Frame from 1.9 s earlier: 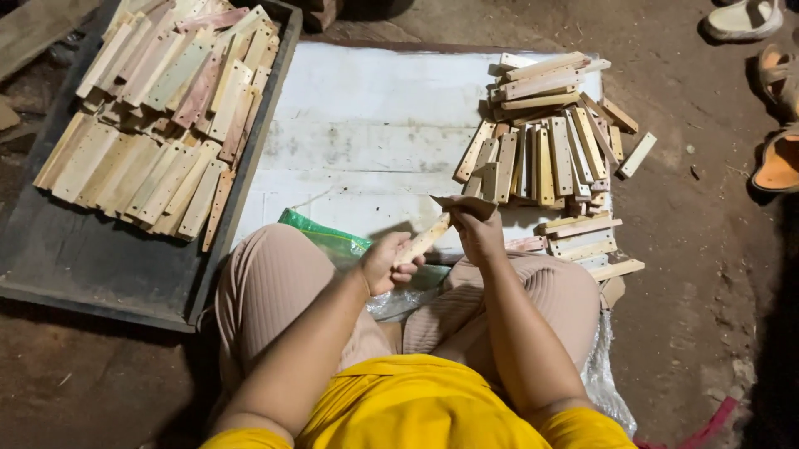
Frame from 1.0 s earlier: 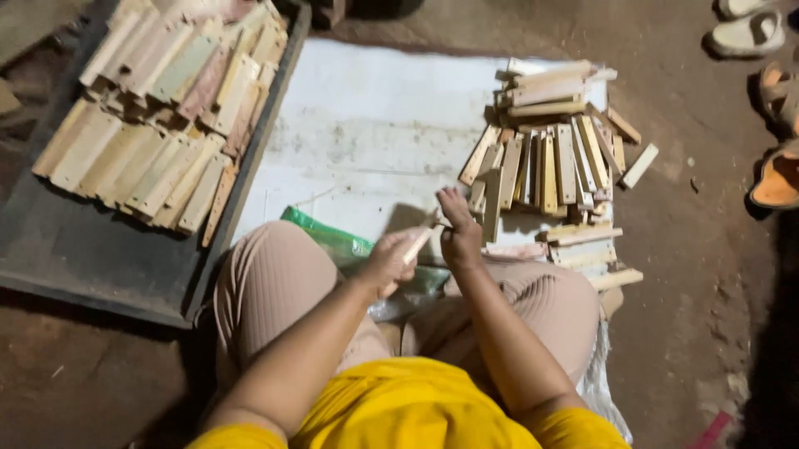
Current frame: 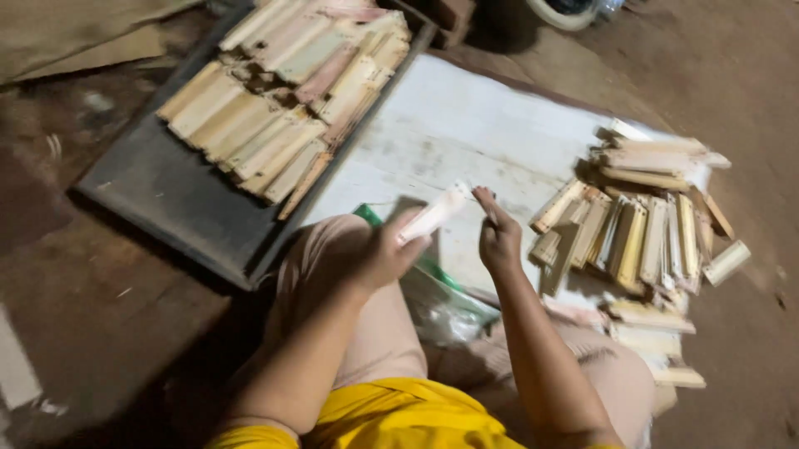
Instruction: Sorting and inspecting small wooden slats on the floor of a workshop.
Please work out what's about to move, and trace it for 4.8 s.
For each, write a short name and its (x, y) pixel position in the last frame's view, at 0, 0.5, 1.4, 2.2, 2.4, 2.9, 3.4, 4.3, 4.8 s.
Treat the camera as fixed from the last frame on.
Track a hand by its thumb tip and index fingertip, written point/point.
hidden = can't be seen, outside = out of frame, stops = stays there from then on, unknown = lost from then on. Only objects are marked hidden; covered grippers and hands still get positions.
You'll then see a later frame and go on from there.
piece of sandpaper: (478, 197) (453, 230) (607, 249) (491, 231) (457, 238) (502, 229) (480, 240) (458, 261) (454, 252)
pale cream wooden slat: (433, 213) (286, 148) (272, 133) stops
yellow-green wooden slat: (564, 247) (564, 247) (564, 247) (476, 249) (478, 238) (475, 262) (462, 264) (479, 249) (483, 249)
left hand: (430, 239)/(428, 212) (279, 177)/(264, 159) (521, 257)/(504, 247) (459, 277)/(461, 268) (448, 272)/(449, 271) (466, 283)/(460, 275) (458, 280)/(453, 275) (457, 247)/(457, 254) (458, 257)/(466, 269)
right hand: (489, 220)/(473, 189) (465, 252)/(450, 225) (595, 258)/(614, 255) (503, 246)/(500, 206) (463, 286)/(447, 249) (512, 253)/(508, 210) (477, 266)/(473, 231) (467, 277)/(462, 243) (466, 284)/(452, 247)

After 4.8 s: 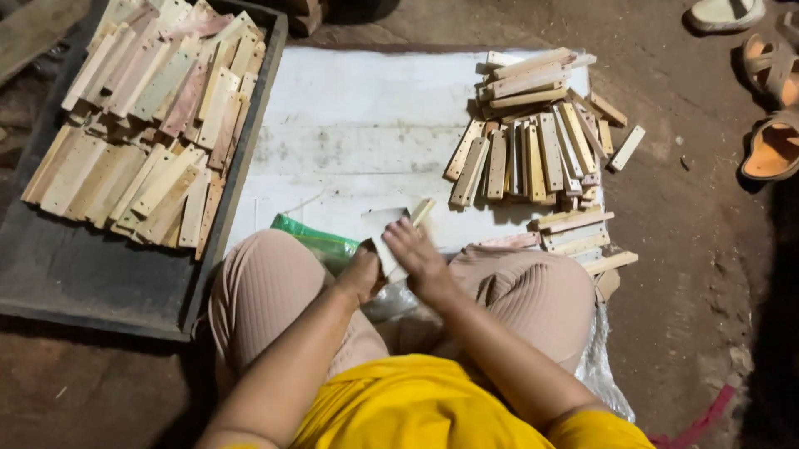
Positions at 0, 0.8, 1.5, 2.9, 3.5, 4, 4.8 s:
piece of sandpaper: (390, 237) (396, 237) (388, 226) (419, 224) (424, 214) (410, 234) (421, 214)
yellow-green wooden slat: (407, 227) (406, 228) (404, 229) (402, 251) (404, 247) (409, 229) (406, 231)
left hand: (392, 241)/(403, 250) (391, 239)/(403, 246) (396, 258)/(400, 251) (405, 268)/(407, 270) (409, 267)/(408, 259) (392, 262)/(391, 255) (404, 241)/(393, 237)
right hand: (412, 263)/(384, 234) (416, 253)/(392, 214) (404, 256)/(387, 227) (408, 232)/(420, 243) (435, 215)/(426, 202) (392, 243)/(406, 249) (428, 208)/(432, 215)

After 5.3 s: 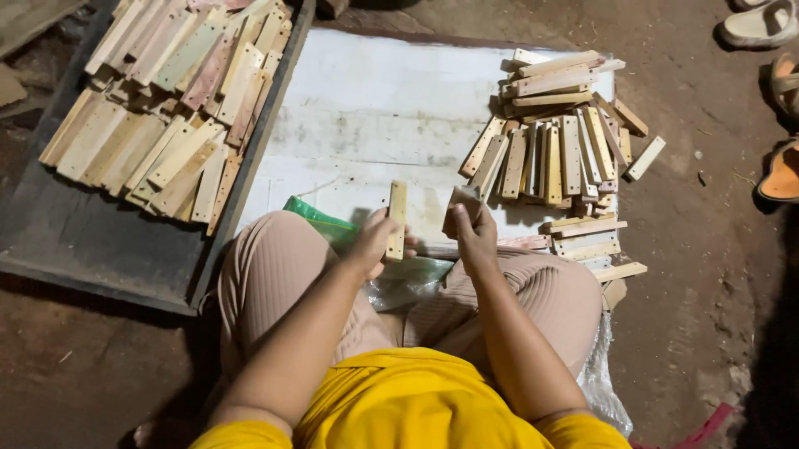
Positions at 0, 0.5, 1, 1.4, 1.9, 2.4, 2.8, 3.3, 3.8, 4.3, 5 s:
piece of sandpaper: (463, 208) (427, 207) (418, 223) (416, 228) (432, 220) (457, 195) (418, 234) (409, 238) (420, 224) (449, 201) (431, 213)
yellow-green wooden slat: (396, 221) (408, 238) (422, 229) (421, 231) (416, 238) (425, 228) (416, 222) (420, 226) (413, 239) (423, 230) (415, 231)
left hand: (399, 218)/(400, 210) (413, 245)/(418, 250) (411, 246)/(413, 253) (415, 247)/(414, 254) (413, 245)/(416, 252) (412, 228)/(422, 232) (410, 223)/(416, 233) (406, 230)/(416, 244) (411, 229)/(416, 236) (421, 254)/(424, 241) (404, 245)/(406, 234)
right hand: (459, 203)/(458, 211) (414, 213)/(420, 202) (409, 234)/(411, 218) (411, 233)/(412, 223) (431, 213)/(431, 204) (457, 186)/(457, 179) (413, 228)/(418, 210) (401, 235)/(401, 228) (414, 229)/(414, 215) (442, 201)/(445, 189) (424, 214)/(426, 205)

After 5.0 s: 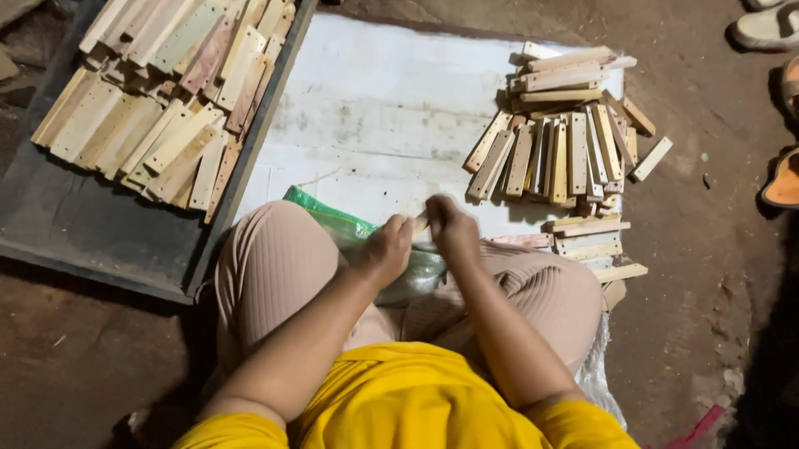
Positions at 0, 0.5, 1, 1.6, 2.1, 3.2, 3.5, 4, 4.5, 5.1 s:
piece of sandpaper: (434, 210) (449, 205) (371, 194) (231, 177) (560, 218) (448, 199) (431, 220) (460, 195) (460, 197) (426, 218)
yellow-green wooden slat: (417, 227) (395, 208) (211, 179) (194, 154) (179, 166) stops
light tan wooden slat: (488, 163) (488, 163) (488, 163) (488, 163) (488, 163) (433, 229) (435, 220) (438, 219) (437, 220) (421, 217)
left hand: (405, 240)/(408, 229) (387, 225)/(392, 213) (213, 197)/(194, 200) (197, 174)/(123, 173) (422, 185)/(413, 168) (420, 239)/(422, 241) (425, 234)/(424, 236) (427, 237)/(427, 229) (426, 238)/(427, 226) (411, 230)/(412, 217)
right hand: (427, 210)/(429, 201) (449, 190)/(450, 184) (361, 203)/(364, 185) (221, 171)/(228, 139) (557, 207)/(565, 210) (457, 211)/(458, 195) (425, 235)/(422, 222) (455, 191)/(453, 186) (455, 189)/(451, 186) (426, 224)/(424, 219)

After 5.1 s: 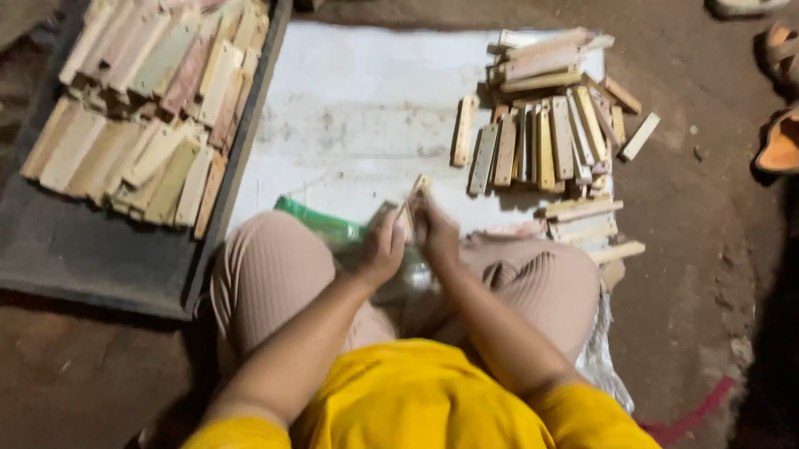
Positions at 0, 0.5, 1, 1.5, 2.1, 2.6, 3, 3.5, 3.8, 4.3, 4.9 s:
piece of sandpaper: (417, 210) (407, 200) (407, 208) (454, 169) (422, 192) (407, 211) (401, 212) (430, 186) (455, 176) (418, 201) (438, 179)
light tan wooden slat: (409, 208) (407, 207) (411, 216) (424, 226) (409, 224) (408, 207) (395, 195) (403, 222) (406, 201) (385, 183) (413, 209)
left hand: (402, 222)/(403, 209) (397, 211)/(409, 220) (398, 223)/(400, 236) (410, 218)/(419, 229) (400, 219)/(409, 247) (391, 216)/(395, 239) (382, 205)/(392, 218) (402, 211)/(398, 240) (366, 186)/(421, 212) (407, 210)/(395, 201) (407, 229)/(410, 236)
right hand: (417, 215)/(415, 211) (408, 199)/(410, 192) (404, 217)/(405, 204) (454, 169)/(453, 168) (416, 199)/(418, 198) (400, 223)/(402, 221) (402, 221)/(398, 221) (426, 194)/(441, 170) (454, 174)/(452, 183) (415, 205)/(413, 215) (427, 175)/(439, 183)

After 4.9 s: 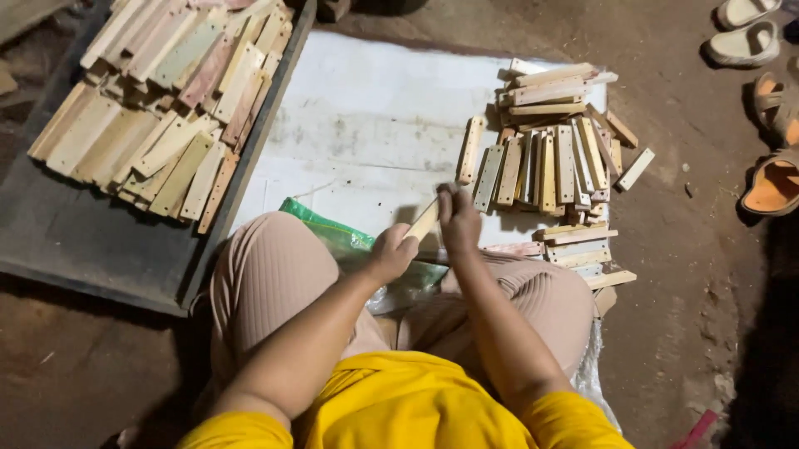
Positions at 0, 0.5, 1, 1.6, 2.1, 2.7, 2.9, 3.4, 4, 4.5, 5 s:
piece of sandpaper: (447, 196) (420, 210) (483, 182) (426, 212) (444, 204) (457, 195) (474, 186) (457, 191) (480, 189) (457, 190) (415, 179)
light tan wooden slat: (423, 222) (419, 223) (452, 224) (423, 222) (422, 243) (432, 238) (439, 227) (434, 234) (434, 233) (429, 224) (381, 215)
left hand: (413, 241)/(415, 248) (412, 242)/(411, 246) (420, 222)/(429, 240) (420, 224)/(421, 227) (420, 230)/(427, 224) (425, 250)/(433, 229) (431, 254)/(435, 259) (426, 258)/(432, 260) (422, 232)/(424, 243) (425, 241)/(427, 235) (368, 234)/(371, 223)
right hand: (437, 191)/(447, 199) (410, 219)/(422, 225) (484, 182)/(480, 190) (418, 224)/(425, 232) (436, 206)/(445, 219) (459, 191)/(461, 197) (471, 183)/(474, 192) (448, 196)/(457, 199) (483, 186)/(481, 193) (445, 193)/(468, 178) (411, 173)/(416, 181)

